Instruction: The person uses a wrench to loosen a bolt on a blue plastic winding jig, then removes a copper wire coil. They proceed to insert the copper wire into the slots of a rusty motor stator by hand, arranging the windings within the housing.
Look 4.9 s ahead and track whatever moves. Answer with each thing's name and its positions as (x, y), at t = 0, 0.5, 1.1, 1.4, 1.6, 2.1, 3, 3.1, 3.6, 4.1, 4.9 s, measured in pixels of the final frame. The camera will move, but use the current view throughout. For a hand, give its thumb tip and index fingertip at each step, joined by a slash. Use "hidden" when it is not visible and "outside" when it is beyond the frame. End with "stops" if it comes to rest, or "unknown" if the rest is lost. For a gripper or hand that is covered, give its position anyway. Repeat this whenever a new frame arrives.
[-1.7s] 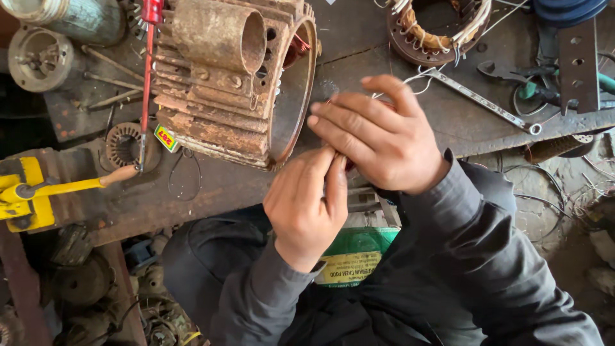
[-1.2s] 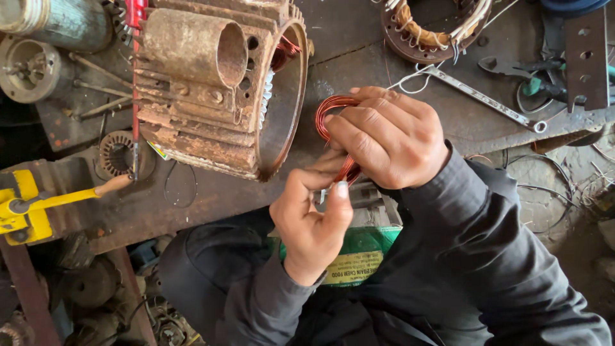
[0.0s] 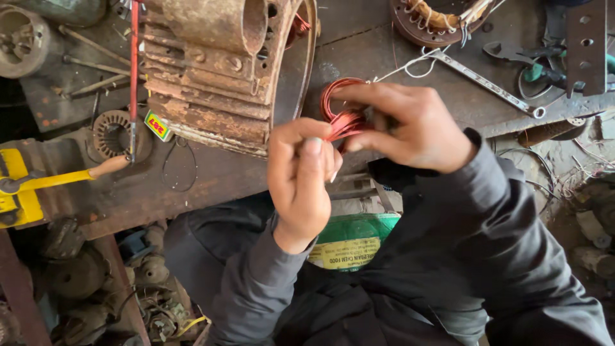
copper wire coil bundle: (346, 115) (357, 118) (341, 116) (354, 119) (353, 119) (321, 128) (334, 127) (356, 110) (350, 121) (344, 128) (371, 102)
left hand: (316, 142)/(325, 131) (307, 145)/(309, 131) (290, 146)/(289, 136) (293, 145)/(285, 134) (294, 143)/(286, 134) (302, 145)/(285, 126) (306, 159)/(297, 142) (328, 161)/(320, 146) (331, 163)/(318, 158) (330, 170)/(324, 142) (323, 152)/(316, 141)
right hand: (353, 141)/(346, 90) (436, 47)/(432, 39) (369, 120)/(362, 102) (416, 93)/(402, 89) (429, 75)/(420, 75) (343, 134)/(331, 108) (344, 138)/(330, 114) (339, 149)/(331, 126) (353, 153)/(342, 133) (353, 145)/(350, 123) (344, 158)/(335, 116)

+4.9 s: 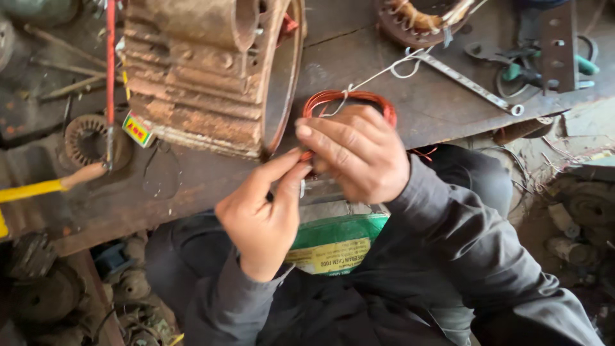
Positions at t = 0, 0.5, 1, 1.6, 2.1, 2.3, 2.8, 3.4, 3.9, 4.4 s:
copper wire coil bundle: (344, 111) (359, 113) (353, 118) (346, 118) (340, 129) (333, 127) (361, 106) (365, 104) (365, 114) (365, 111)
rusty motor stator housing: (211, 67) (211, 67) (211, 67) (211, 67) (211, 67) (211, 67) (209, 66) (201, 76) stops
left hand: (300, 162)/(291, 151) (306, 170)/(293, 158) (298, 172)/(287, 162) (308, 197)/(303, 177) (295, 183)/(298, 165) (296, 187)/(286, 165) (165, 60)/(182, 46) (181, 40)/(196, 28) (180, 38)/(193, 25) (180, 38)/(193, 23)
right hand: (321, 166)/(308, 127) (300, 169)/(302, 121) (293, 162)/(293, 124) (304, 185)/(303, 146) (321, 175)/(316, 147) (331, 166)/(318, 142) (264, 120)/(261, 99) (261, 92)/(262, 62) (259, 84)/(265, 71) (256, 84)/(257, 68)

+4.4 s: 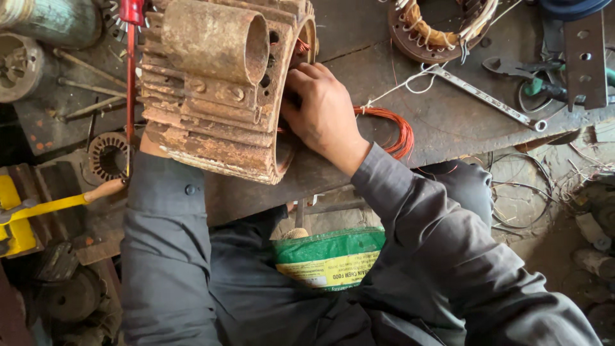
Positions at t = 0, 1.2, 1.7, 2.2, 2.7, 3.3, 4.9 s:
copper wire coil bundle: (389, 127) (387, 124) (394, 128) (388, 122) (393, 125) (380, 117) (379, 127)
rusty motor stator housing: (225, 86) (215, 83) (232, 85) (217, 79) (222, 82) (201, 77) (212, 80)
left hand: (210, 52)/(222, 38) (200, 47)/(209, 32) (202, 45)/(213, 29) (203, 50)/(210, 33) (204, 48)/(210, 31) (205, 47)/(211, 30) (196, 48)/(199, 29)
right hand: (281, 98)/(283, 82) (281, 88)/(289, 73) (299, 95)/(297, 83) (288, 83)/(292, 71) (293, 91)/(295, 84) (282, 77)/(289, 69) (288, 80)/(290, 79)

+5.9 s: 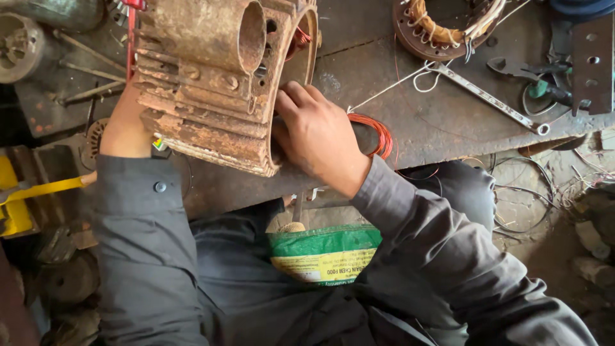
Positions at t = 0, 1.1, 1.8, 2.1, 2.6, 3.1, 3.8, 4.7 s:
copper wire coil bundle: (373, 133) (369, 137) (365, 145) (372, 144) (385, 129) (385, 131) (375, 132) (376, 128)
right hand: (274, 128)/(273, 102) (273, 82)/(267, 63) (282, 111)/(269, 95) (286, 102)/(285, 91) (287, 109)/(284, 94) (282, 111)/(284, 99) (280, 116)/(276, 102) (272, 104)/(279, 96)

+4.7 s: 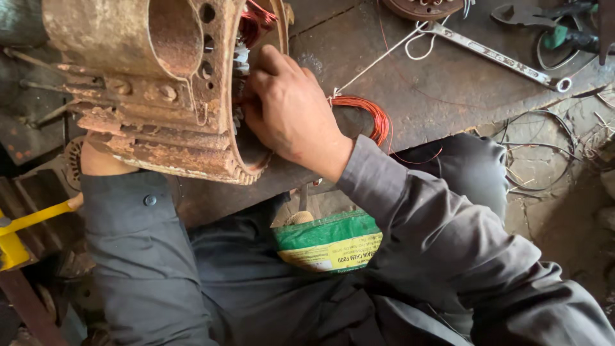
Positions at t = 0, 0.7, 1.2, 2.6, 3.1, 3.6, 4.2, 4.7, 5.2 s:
copper wire coil bundle: (365, 115) (375, 112) (368, 112) (373, 120) (372, 120) (360, 127) (351, 119) (348, 111) (358, 119)
right hand: (249, 106)/(256, 96) (253, 90)/(253, 62) (247, 93)/(250, 78) (260, 110)/(266, 102) (257, 112)/(259, 101) (256, 130)/(250, 116) (256, 122)/(242, 98) (272, 130)/(262, 105) (249, 114)/(260, 104)

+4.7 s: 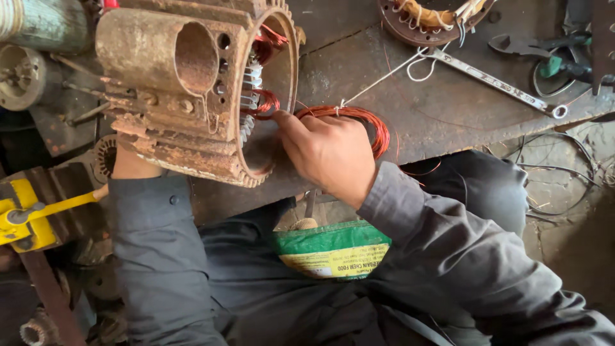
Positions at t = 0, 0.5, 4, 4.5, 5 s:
copper wire coil bundle: (354, 119) (364, 128) (363, 114) (368, 115) (373, 109)
right hand: (282, 133)/(274, 110) (262, 118)/(273, 110) (262, 110)/(259, 96) (263, 114)/(264, 94) (265, 107)/(266, 89)

